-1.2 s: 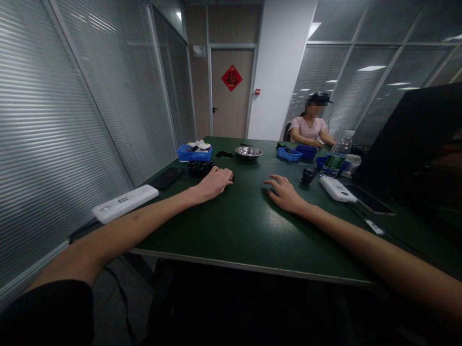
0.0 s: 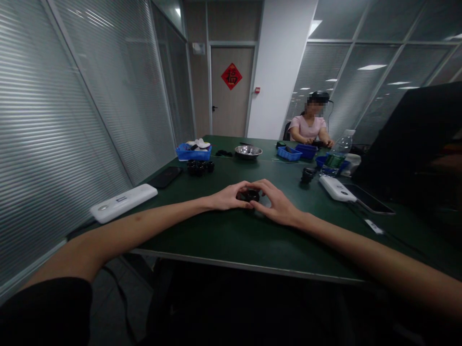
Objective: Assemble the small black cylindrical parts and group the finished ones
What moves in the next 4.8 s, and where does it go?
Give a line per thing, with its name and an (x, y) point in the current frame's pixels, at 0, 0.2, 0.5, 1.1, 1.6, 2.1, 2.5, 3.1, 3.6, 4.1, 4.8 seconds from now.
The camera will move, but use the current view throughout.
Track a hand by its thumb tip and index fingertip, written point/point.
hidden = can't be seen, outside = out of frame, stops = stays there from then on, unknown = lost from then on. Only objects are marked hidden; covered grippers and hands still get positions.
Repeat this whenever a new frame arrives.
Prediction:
left hand: (253, 208)/(260, 190) (253, 208)/(260, 191) (253, 208)/(261, 192) (254, 208)/(261, 193) (251, 205)/(257, 192) (250, 201)/(256, 192) (251, 205)/(258, 192) (253, 210)/(258, 197) (252, 210)/(251, 201) stops

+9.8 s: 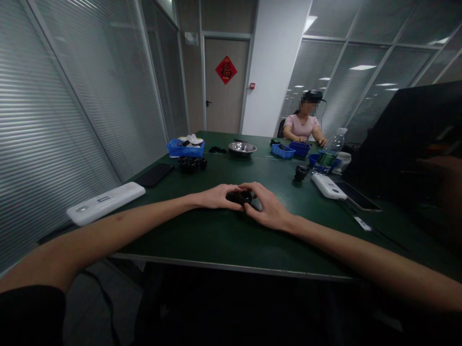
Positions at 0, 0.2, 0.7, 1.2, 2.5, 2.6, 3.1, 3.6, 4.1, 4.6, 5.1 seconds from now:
right hand: (244, 205)/(240, 189) (244, 204)/(241, 188) (245, 205)/(239, 189) (245, 204)/(241, 186) (243, 206)/(240, 183) (243, 206)/(241, 183) (244, 205)/(242, 181) (243, 205)/(242, 179) (244, 205)/(240, 180) (243, 205)/(241, 181) (254, 189)/(247, 185)

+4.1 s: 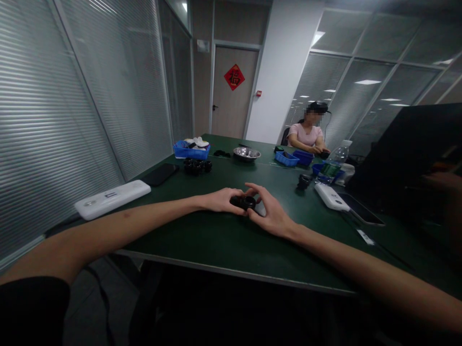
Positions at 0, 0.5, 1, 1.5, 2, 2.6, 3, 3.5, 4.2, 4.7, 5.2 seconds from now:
right hand: (248, 210)/(246, 185) (247, 210)/(247, 187) (259, 195)/(252, 191) (256, 200)/(248, 202) (260, 201)/(250, 199) (260, 199)/(252, 201) (259, 202)/(250, 206) (257, 203)/(248, 207) (256, 206)/(246, 206) stops

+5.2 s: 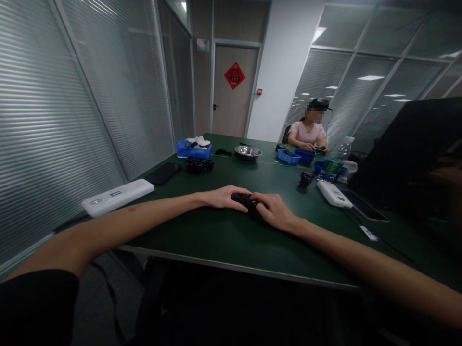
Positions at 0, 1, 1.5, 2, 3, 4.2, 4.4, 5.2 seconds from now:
left hand: (247, 212)/(257, 201) (247, 212)/(252, 202) (247, 212)/(256, 199) (247, 212)/(247, 199) (248, 212)/(251, 197) (247, 211)/(256, 197) stops

